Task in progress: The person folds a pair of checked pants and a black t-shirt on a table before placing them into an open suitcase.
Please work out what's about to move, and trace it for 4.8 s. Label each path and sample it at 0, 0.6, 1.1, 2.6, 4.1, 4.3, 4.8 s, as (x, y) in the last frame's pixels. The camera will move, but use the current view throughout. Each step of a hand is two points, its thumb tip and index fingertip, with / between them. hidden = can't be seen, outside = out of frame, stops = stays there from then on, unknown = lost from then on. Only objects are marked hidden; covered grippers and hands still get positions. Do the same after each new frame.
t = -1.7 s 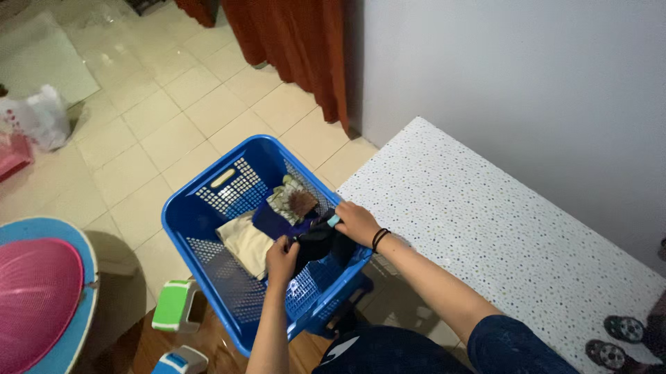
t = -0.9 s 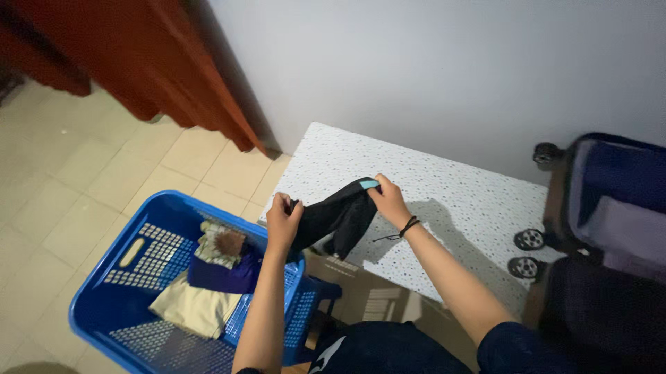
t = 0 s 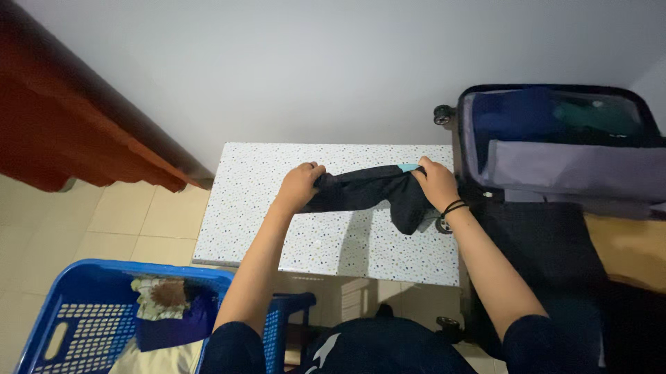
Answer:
black printed t-shirt: (366, 191) (365, 185) (345, 171) (332, 229) (327, 240) (330, 233) (339, 212)
left hand: (318, 186)/(322, 175) (293, 168)/(297, 161) (254, 160)/(256, 151) (257, 228)/(256, 217) (238, 232)/(237, 230) (236, 224)/(234, 220) (240, 191)/(259, 207)
right hand: (413, 172)/(422, 170) (417, 187)/(425, 177) (429, 178)/(438, 164) (402, 244)/(410, 240) (418, 244)/(426, 241) (425, 231)/(431, 228) (439, 197)/(433, 210)

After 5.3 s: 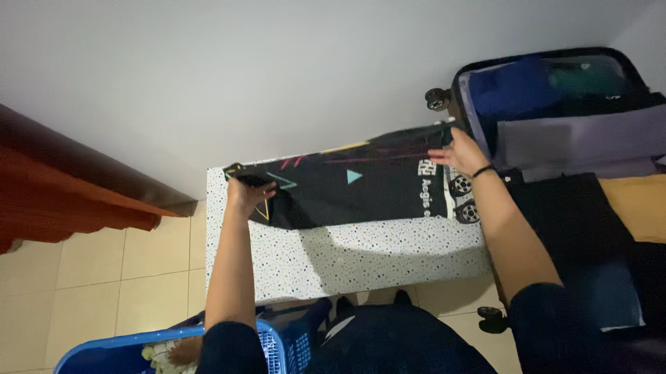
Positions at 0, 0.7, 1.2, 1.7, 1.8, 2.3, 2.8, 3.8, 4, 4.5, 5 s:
black printed t-shirt: (349, 182) (337, 99) (331, 70) (338, 155) (337, 171) (335, 199) (336, 205) (339, 219) stops
left hand: (241, 168)/(262, 169) (202, 71)/(227, 71) (188, 67)/(209, 66) (216, 173)/(221, 168) (220, 196)/(221, 192) (240, 252)/(237, 247) (246, 270)/(241, 264) (253, 299)/(241, 292) (252, 303)/(240, 298) (241, 292)/(235, 291) (257, 240)/(249, 226)
right hand: (452, 126)/(440, 132) (476, 7)/(459, 20) outside (463, 135)/(455, 137) (456, 160)/(450, 160) (439, 228)/(441, 219) (443, 239)/(443, 230) (454, 269)/(456, 262) (453, 277)/(453, 266) (453, 263)/(458, 259) (398, 234)/(404, 212)

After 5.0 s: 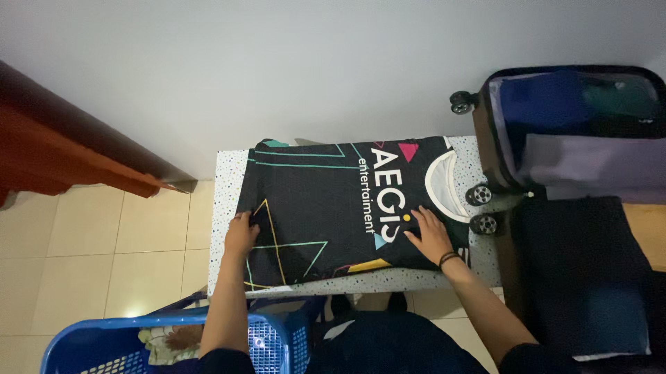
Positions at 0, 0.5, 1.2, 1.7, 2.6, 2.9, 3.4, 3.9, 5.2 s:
left hand: (257, 226)/(249, 211) (269, 195)/(250, 182) (255, 175)/(242, 161) (261, 159)/(237, 148) (240, 247)/(230, 223) (227, 273)/(216, 245) (268, 287)/(260, 260) (253, 281)/(252, 276) (234, 247)/(232, 241)
right hand: (407, 233)/(415, 211) (402, 217)/(417, 192) (400, 218)/(415, 193) (401, 219)/(415, 192) (403, 221)/(415, 197) (422, 244)/(433, 220) (440, 264)/(451, 231) (441, 259)/(449, 243) (465, 200)/(465, 195)

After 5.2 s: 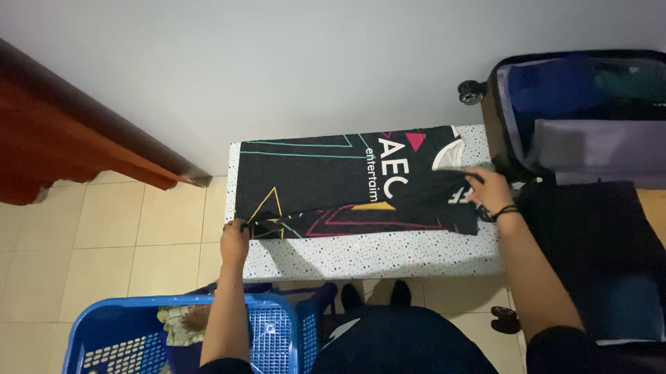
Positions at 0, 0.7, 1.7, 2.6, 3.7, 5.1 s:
black printed t-shirt: (354, 187) (350, 171) (346, 171) (347, 179) (351, 206) (362, 204)
left hand: (246, 229)/(244, 223) (247, 182)/(245, 179) (250, 216)/(248, 201) (242, 224)/(244, 225) (241, 249)/(241, 248) (419, 188)/(409, 175)
right hand: (467, 180)/(468, 175) (448, 125)/(447, 121) (444, 201)/(444, 190) (456, 208)/(456, 204) (460, 254)/(466, 249) (455, 179)/(468, 168)

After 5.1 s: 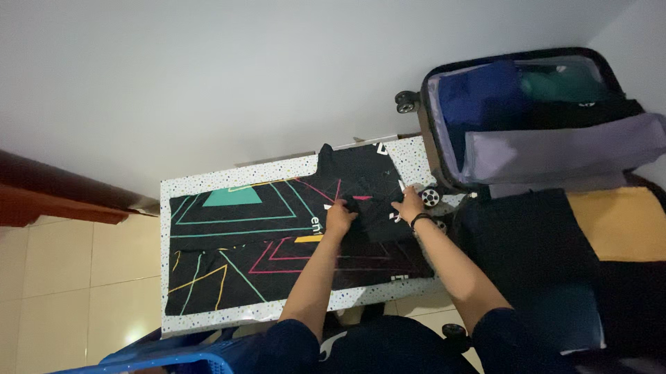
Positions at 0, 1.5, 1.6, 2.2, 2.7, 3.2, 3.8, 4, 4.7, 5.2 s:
left hand: (357, 214)/(346, 201) (337, 250)/(336, 242) (337, 260)/(338, 250) (344, 284)/(342, 274) (357, 268)/(354, 243) (351, 278)/(337, 244) (283, 262)/(262, 242) (254, 261)/(230, 246) (203, 266)/(177, 255) (200, 247)/(173, 237)
right hand: (392, 202)/(404, 190) (403, 252)/(404, 244) (403, 262)/(403, 254) (403, 273)/(403, 272) (367, 257)/(365, 238) (362, 269)/(370, 239) (363, 272)/(378, 241) (364, 272)/(378, 240) (358, 264)/(375, 230) (358, 254)/(373, 226)

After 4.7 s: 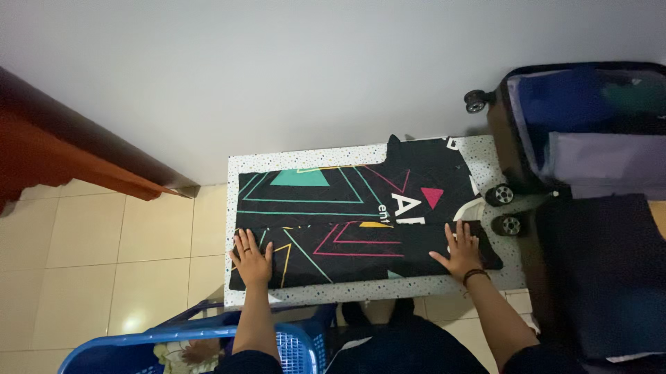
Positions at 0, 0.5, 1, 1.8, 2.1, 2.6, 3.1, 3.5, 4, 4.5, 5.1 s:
black printed t-shirt: (360, 221) (356, 217) (350, 221) (343, 225) (342, 228) (344, 229) (347, 224) (350, 224) (353, 240) (355, 256) (357, 259)
left hand: (271, 242)/(246, 229) (268, 223)/(242, 211) (312, 217)/(300, 193) (253, 188)/(234, 176) (241, 188)/(237, 177) (244, 185)/(239, 181) (244, 186)/(242, 182) (240, 200)/(237, 196) (234, 230)/(230, 226) (238, 266)/(234, 262) (236, 277)/(235, 271)
right hand: (427, 252)/(445, 220) (427, 242)/(443, 217) (409, 211)/(416, 190) (423, 180)/(431, 169) (435, 163)/(445, 155) (436, 158)/(438, 159) (440, 153)/(438, 153) (447, 164)/(447, 166) (463, 202)/(469, 206) (470, 246)/(476, 251) (482, 260)/(482, 258)

